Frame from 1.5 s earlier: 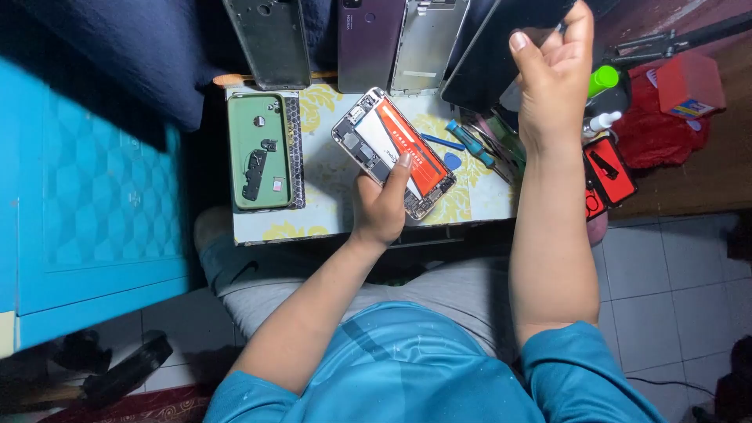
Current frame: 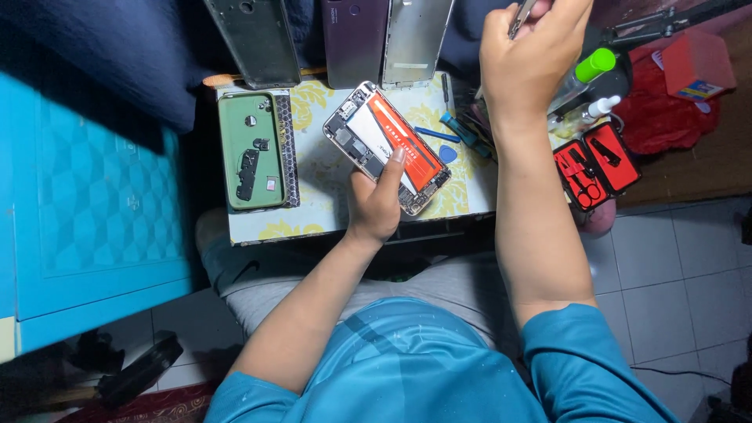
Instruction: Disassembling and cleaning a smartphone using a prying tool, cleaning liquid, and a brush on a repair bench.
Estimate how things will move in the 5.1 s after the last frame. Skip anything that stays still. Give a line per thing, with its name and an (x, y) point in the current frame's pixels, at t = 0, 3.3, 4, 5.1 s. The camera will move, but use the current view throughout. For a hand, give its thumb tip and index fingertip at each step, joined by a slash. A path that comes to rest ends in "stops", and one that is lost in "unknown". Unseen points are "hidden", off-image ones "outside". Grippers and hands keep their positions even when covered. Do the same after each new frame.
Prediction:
opened smartphone with orange battery: (385, 148) (387, 149) (400, 140) (384, 141)
iridescent smartphone: (519, 21) (473, 54) (492, 61) (492, 61)
blue triangular prying pick: (448, 154) (448, 154) (451, 154) (433, 138)
left hand: (402, 155)/(400, 138) (401, 157)/(399, 139) (415, 139)/(417, 134) (411, 143)/(412, 145)
right hand: (519, 12)/(538, 14) (470, 26)/outside (455, 157)/(460, 150) (439, 141)/(442, 136)

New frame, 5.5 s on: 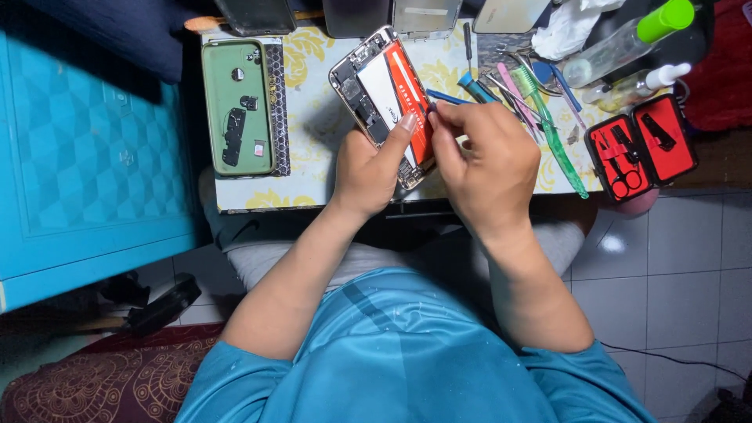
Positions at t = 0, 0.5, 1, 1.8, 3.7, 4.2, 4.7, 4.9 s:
left hand: (411, 114)/(416, 123) (415, 115)/(421, 129) (415, 117)/(420, 129) (419, 118)/(422, 126) (395, 131)/(362, 97) (388, 137)/(356, 89) (385, 136)/(357, 88) (466, 194)/(486, 178)

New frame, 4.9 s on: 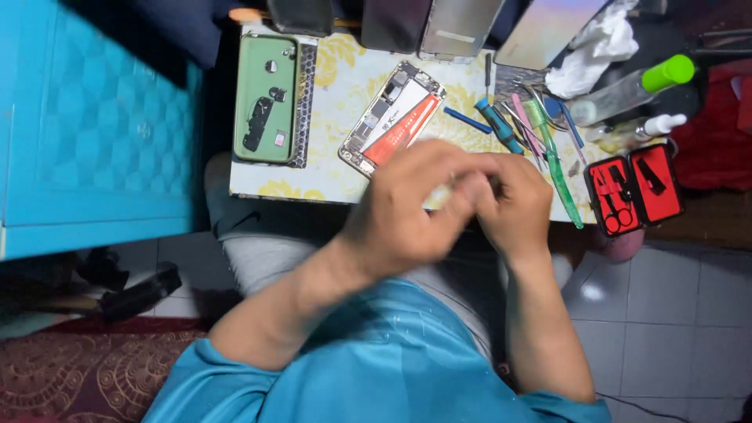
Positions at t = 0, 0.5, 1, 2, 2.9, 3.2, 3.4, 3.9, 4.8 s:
small clear bottle of yellowish liquid: (618, 137) (618, 137) (618, 137) (628, 135) (443, 314) (413, 301) (413, 284) (403, 276) (380, 227)
white spray pump cap with tube: (663, 123) (663, 123) (667, 124) (677, 124) (472, 321) (443, 303) (433, 278) (422, 277) (392, 215)
left hand: (480, 192)/(498, 181) (456, 231)/(480, 224) (450, 212)/(465, 206) (476, 190)/(477, 191) (467, 335)/(440, 315) (428, 317)/(414, 306) (443, 304)/(411, 291) (444, 291)/(411, 286) (411, 239)/(393, 233)
right hand: (471, 173)/(471, 165) (560, 177)/(567, 169) (561, 189)/(569, 170) (657, 128)/(686, 126) (446, 319)/(479, 301) (441, 312)/(415, 283) (424, 298)/(436, 261) (418, 282)/(418, 269) (388, 233)/(400, 194)

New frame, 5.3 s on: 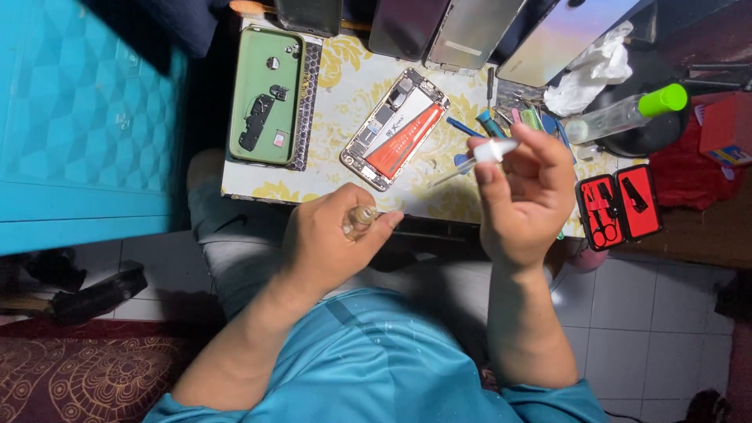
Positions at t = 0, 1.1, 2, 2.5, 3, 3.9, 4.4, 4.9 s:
small clear bottle of yellowish liquid: (358, 221) (354, 205) (414, 234) (436, 229) (444, 272) (664, 197) (626, 161) (620, 160)
white spray pump cap with tube: (492, 150) (505, 133) (462, 229) (479, 226) (574, 216) (739, 200) (669, 151) (658, 150)
left hand: (393, 210)/(365, 218) (394, 190)/(365, 202) (439, 225)/(415, 224) (461, 227)/(435, 223) (467, 288)/(441, 280) (499, 203)/(490, 162) (489, 192)/(476, 166) (489, 195)/(473, 171)
right hand: (480, 162)/(519, 125) (489, 143)/(529, 116) (455, 227)/(473, 219) (480, 233)/(504, 219) (470, 279)/(493, 262) (695, 186)/(725, 188) (650, 149)/(671, 137) (635, 156)/(664, 137)

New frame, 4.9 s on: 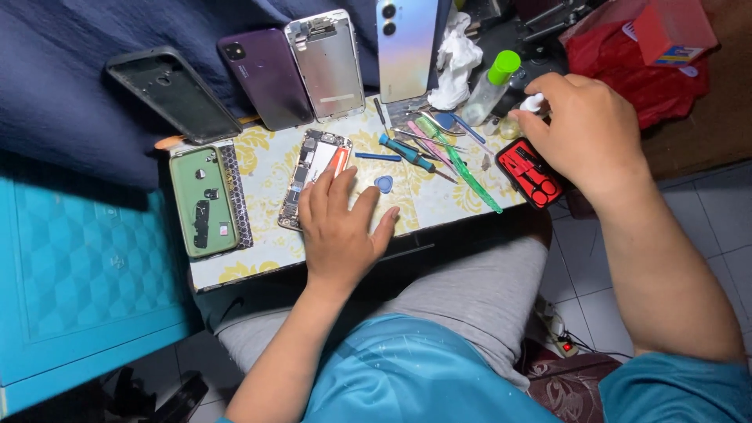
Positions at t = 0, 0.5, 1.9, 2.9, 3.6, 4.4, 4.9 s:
blue triangular prying pick: (384, 183) (384, 183) (384, 183) (392, 196) (393, 197) (394, 197) (404, 226)
green toothbrush: (463, 168) (459, 162) (430, 201) (424, 218) (424, 198) (422, 225) (476, 155)
left hand: (394, 205)/(374, 191) (403, 216)/(372, 195) (404, 214)/(368, 185) (411, 222)/(384, 198) (381, 234)/(388, 199) (390, 254)/(380, 204) (402, 239)/(399, 227)
right hand: (517, 116)/(535, 89) (468, 178)/(468, 162) (443, 209)/(437, 201) (455, 227)/(449, 221) (443, 192)/(440, 189) (446, 238)/(445, 233) (489, 171)/(491, 164)

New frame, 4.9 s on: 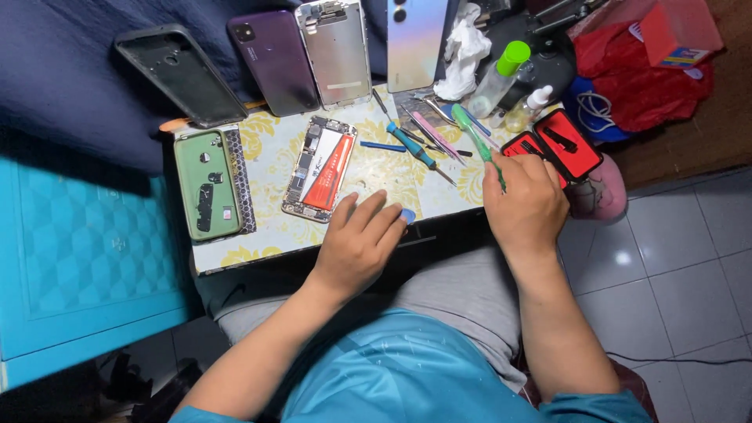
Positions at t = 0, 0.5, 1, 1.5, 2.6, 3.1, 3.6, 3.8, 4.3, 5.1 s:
opened smartphone with orange battery: (320, 169) (320, 169) (322, 162) (328, 169) (305, 147) (304, 149) (302, 150) (302, 152) (302, 154) (322, 158)
blue triangular prying pick: (408, 216) (384, 207) (360, 171) (379, 169) (366, 145) (361, 149) (356, 155) (354, 157) (348, 159) (353, 154)
green toothbrush: (482, 148) (466, 166) stops
left hand: (407, 228)/(404, 216) (386, 214)/(386, 219) (334, 184)/(293, 140) (346, 194)/(310, 154) (319, 157)/(307, 143) (315, 155)/(306, 142) (322, 165)/(305, 146) (330, 167)/(307, 142) (334, 167)/(315, 141) (338, 178)/(327, 159)
right hand: (494, 164)/(497, 158) (397, 202)/(390, 200) (368, 175)/(368, 166) (376, 174)/(380, 157) (370, 140)/(365, 138) (365, 148)/(364, 139) (358, 154)/(362, 145) (354, 158)/(360, 152) (352, 160)/(356, 157) (356, 154)/(363, 154)

